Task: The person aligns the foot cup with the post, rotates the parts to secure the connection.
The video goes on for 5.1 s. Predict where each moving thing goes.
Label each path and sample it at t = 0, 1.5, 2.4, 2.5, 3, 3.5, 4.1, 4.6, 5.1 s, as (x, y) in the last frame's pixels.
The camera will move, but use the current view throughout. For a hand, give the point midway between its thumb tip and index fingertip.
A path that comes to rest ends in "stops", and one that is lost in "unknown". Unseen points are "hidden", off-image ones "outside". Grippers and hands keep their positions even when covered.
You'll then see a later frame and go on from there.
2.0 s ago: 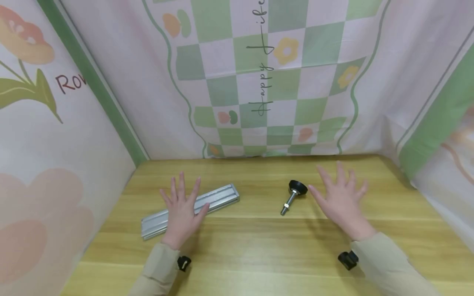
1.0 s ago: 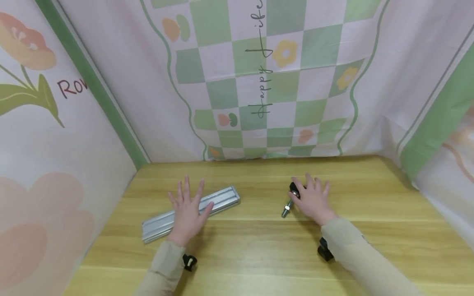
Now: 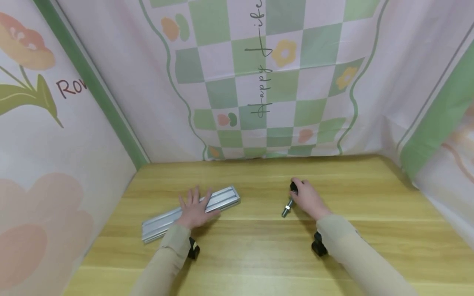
silver aluminum profile post: (193, 214) (191, 214) (203, 200) (210, 194) (226, 178) (252, 180) (253, 180) (260, 182) (264, 182)
black foot cup with threaded stem: (293, 196) (291, 192) (306, 195) (307, 195) (313, 192) (316, 190) (323, 154) (320, 109) (299, 105)
left hand: (226, 199) (225, 202) (233, 190) (235, 184) (235, 162) (259, 165) (262, 172) (269, 175) (273, 176)
right hand: (301, 185) (300, 180) (314, 184) (316, 183) (322, 180) (326, 177) (334, 142) (329, 94) (307, 89)

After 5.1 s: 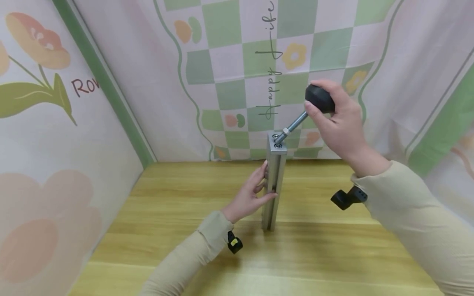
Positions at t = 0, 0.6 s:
black foot cup with threaded stem: (312, 108) (301, 106)
right hand: (319, 92) (306, 95)

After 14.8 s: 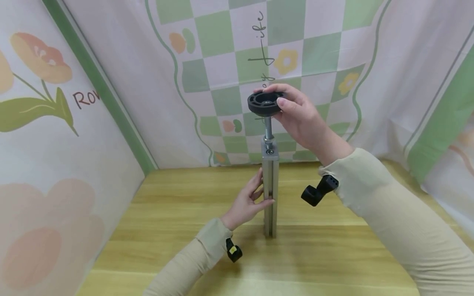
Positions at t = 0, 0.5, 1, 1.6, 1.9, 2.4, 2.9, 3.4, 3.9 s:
right hand: (280, 96) (280, 101) (281, 105) (274, 107) (274, 106) (275, 102) (279, 93) (281, 98) (281, 101)

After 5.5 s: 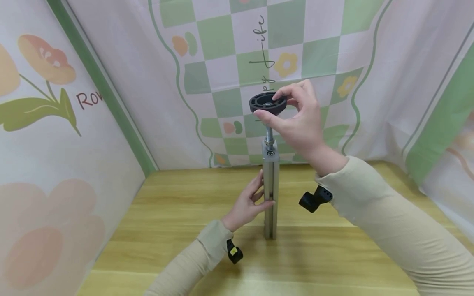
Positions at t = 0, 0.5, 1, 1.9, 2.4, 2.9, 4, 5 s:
right hand: (277, 106) (281, 89) (281, 96) (281, 102) (277, 102) (276, 102) (284, 87) (282, 92)

